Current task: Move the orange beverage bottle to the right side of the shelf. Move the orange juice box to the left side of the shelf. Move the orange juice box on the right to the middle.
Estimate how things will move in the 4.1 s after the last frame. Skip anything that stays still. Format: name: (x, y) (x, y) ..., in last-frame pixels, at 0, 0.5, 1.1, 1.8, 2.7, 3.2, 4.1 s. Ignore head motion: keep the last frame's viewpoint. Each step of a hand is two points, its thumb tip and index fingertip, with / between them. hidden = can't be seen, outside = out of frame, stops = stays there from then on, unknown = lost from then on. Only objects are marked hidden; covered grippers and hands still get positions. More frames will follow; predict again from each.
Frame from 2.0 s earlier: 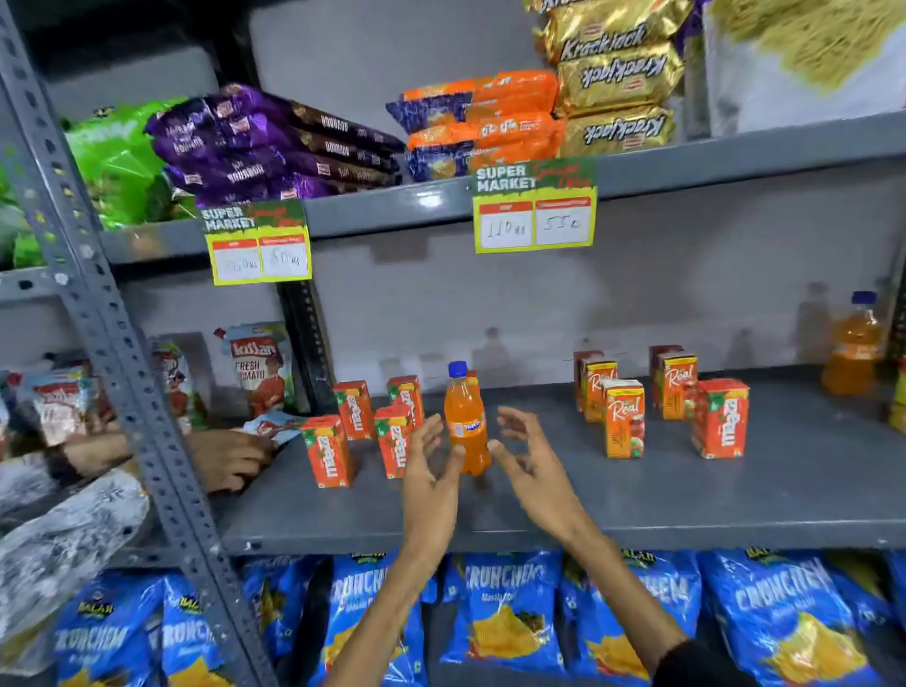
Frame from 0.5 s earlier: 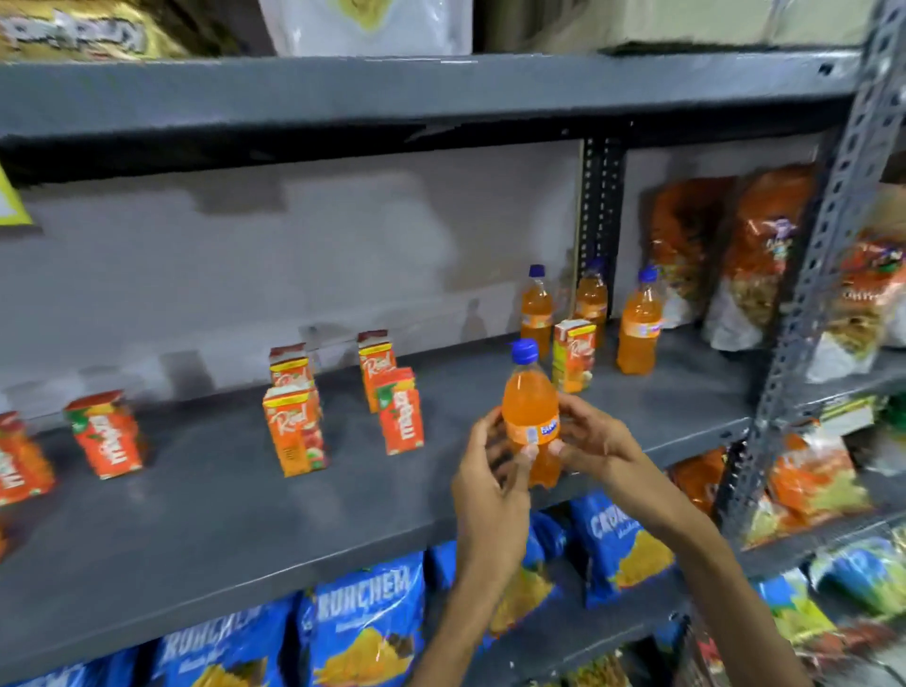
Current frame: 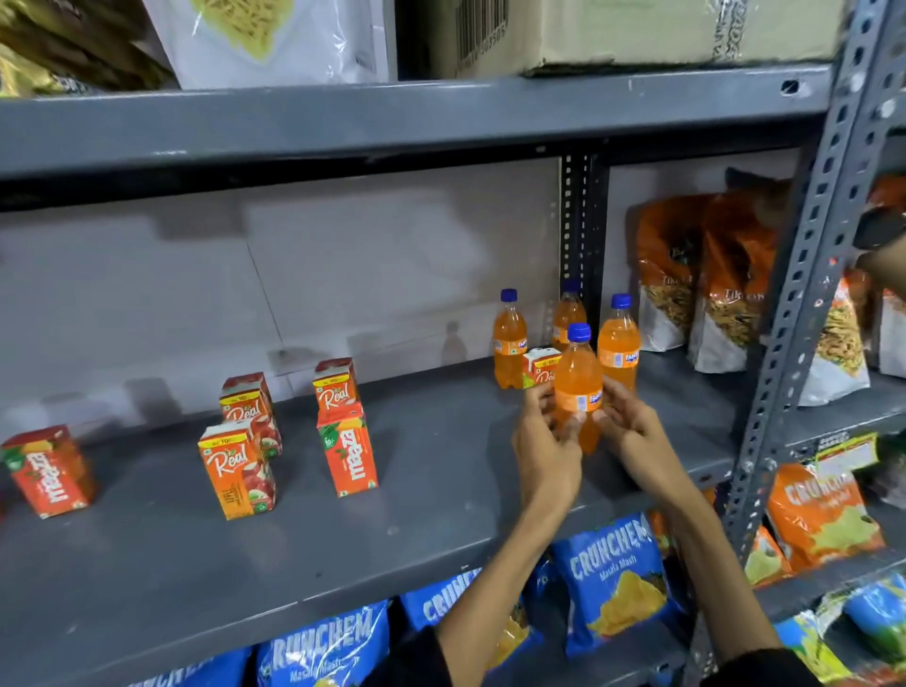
red-orange Maaza juice box: (348, 449) (348, 449) (348, 449) (343, 459) (2, 548) (17, 530) outside
left hand: (579, 416)/(560, 386) (598, 407)/(573, 375) (356, 452)/(341, 434) (335, 479)/(323, 436) outside outside (416, 468)/(402, 449)
right hand: (593, 416)/(585, 376) (617, 406)/(628, 373) (391, 443)/(393, 405) (353, 480)/(350, 435) (8, 569)/(1, 523) (5, 552)/(26, 503) (487, 451)/(488, 421)

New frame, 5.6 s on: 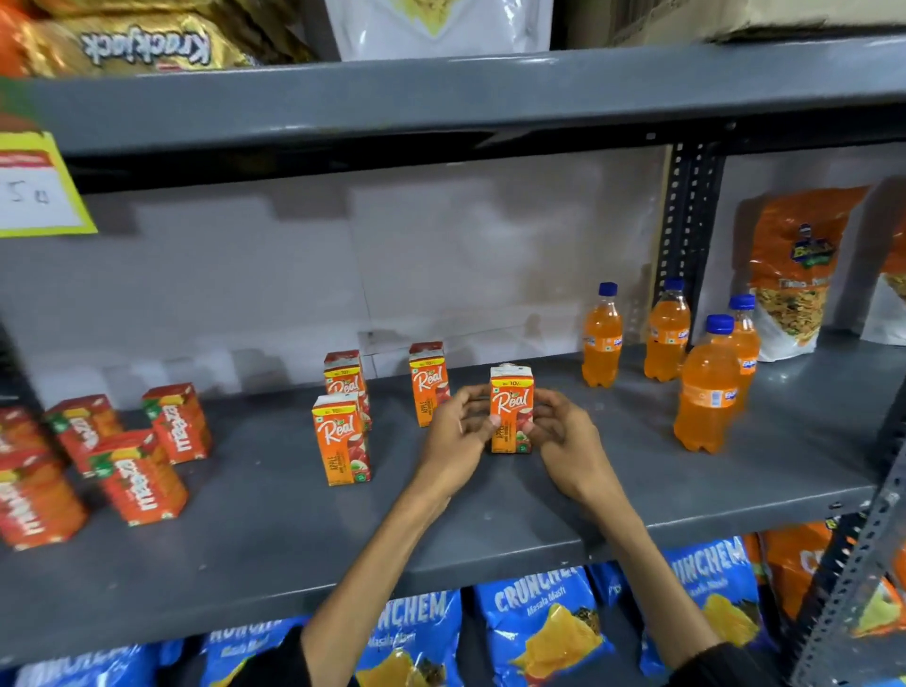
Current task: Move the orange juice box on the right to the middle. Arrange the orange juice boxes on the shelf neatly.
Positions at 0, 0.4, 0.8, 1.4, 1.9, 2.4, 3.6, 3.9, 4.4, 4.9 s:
red-orange Maaza juice box: (139, 477) (139, 477) (139, 477) (139, 477) (158, 469) (149, 470) (126, 479) stops
orange Real juice box: (511, 409) (442, 425) (441, 425) (437, 426) (437, 426) (437, 426) (437, 426) (443, 421) (435, 420) (434, 425)
red-orange Maaza juice box: (31, 500) (31, 500) (31, 500) (31, 500) (40, 493) (49, 486) (44, 497) stops
left hand: (498, 418)/(495, 392) (431, 436)/(422, 407) (434, 435)/(422, 407) (165, 529)/(134, 466) (21, 535)/outside (20, 536)/outside (320, 528)/(268, 508) (380, 484)/(308, 464) (370, 476)/(318, 467) (371, 478)/(306, 468)
right hand: (526, 430)/(524, 398) (460, 440)/(456, 409) (456, 446)/(456, 408) (225, 496)/(266, 413) (74, 521)/(183, 468) (97, 522)/(164, 482) (414, 497)/(443, 467) (419, 470)/(486, 427) (414, 469)/(458, 430) (417, 472)/(463, 430)

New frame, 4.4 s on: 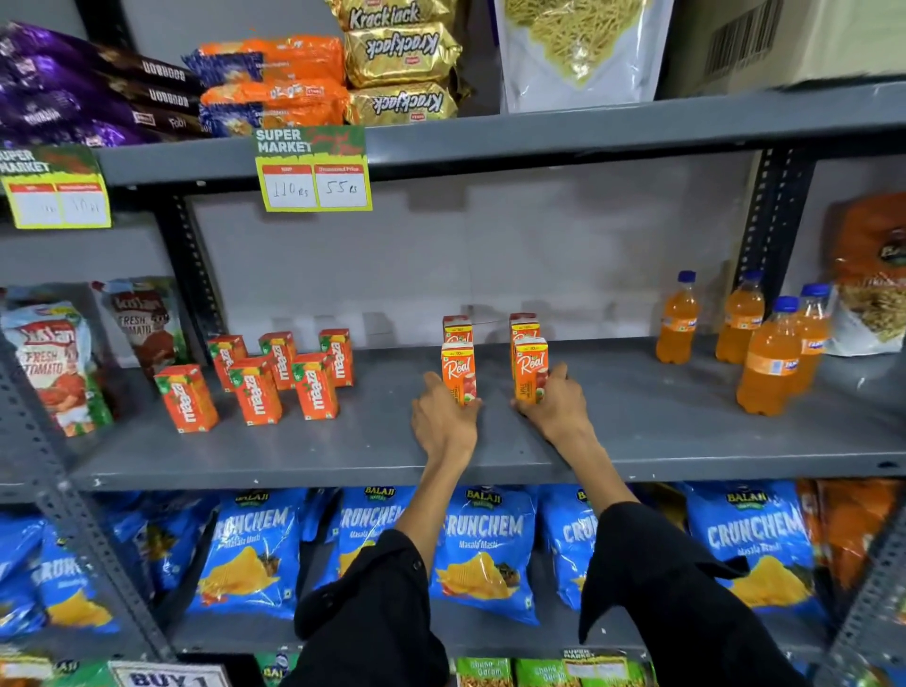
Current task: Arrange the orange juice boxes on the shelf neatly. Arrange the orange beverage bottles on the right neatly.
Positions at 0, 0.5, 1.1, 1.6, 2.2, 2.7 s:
orange soda bottle with blue cap: (772, 360) (772, 360) (772, 360) (773, 352) (725, 340) (726, 340)
left hand: (481, 403)/(445, 391) (484, 403)/(437, 391) (693, 400)/(678, 393) (795, 384)/(748, 356) (748, 368)/(710, 338) (746, 368)/(713, 341)
right hand: (512, 405)/(548, 379) (516, 405)/(553, 379) (829, 359)/(828, 347) (777, 365)/(813, 349) (778, 373)/(803, 355) (777, 373)/(804, 355)

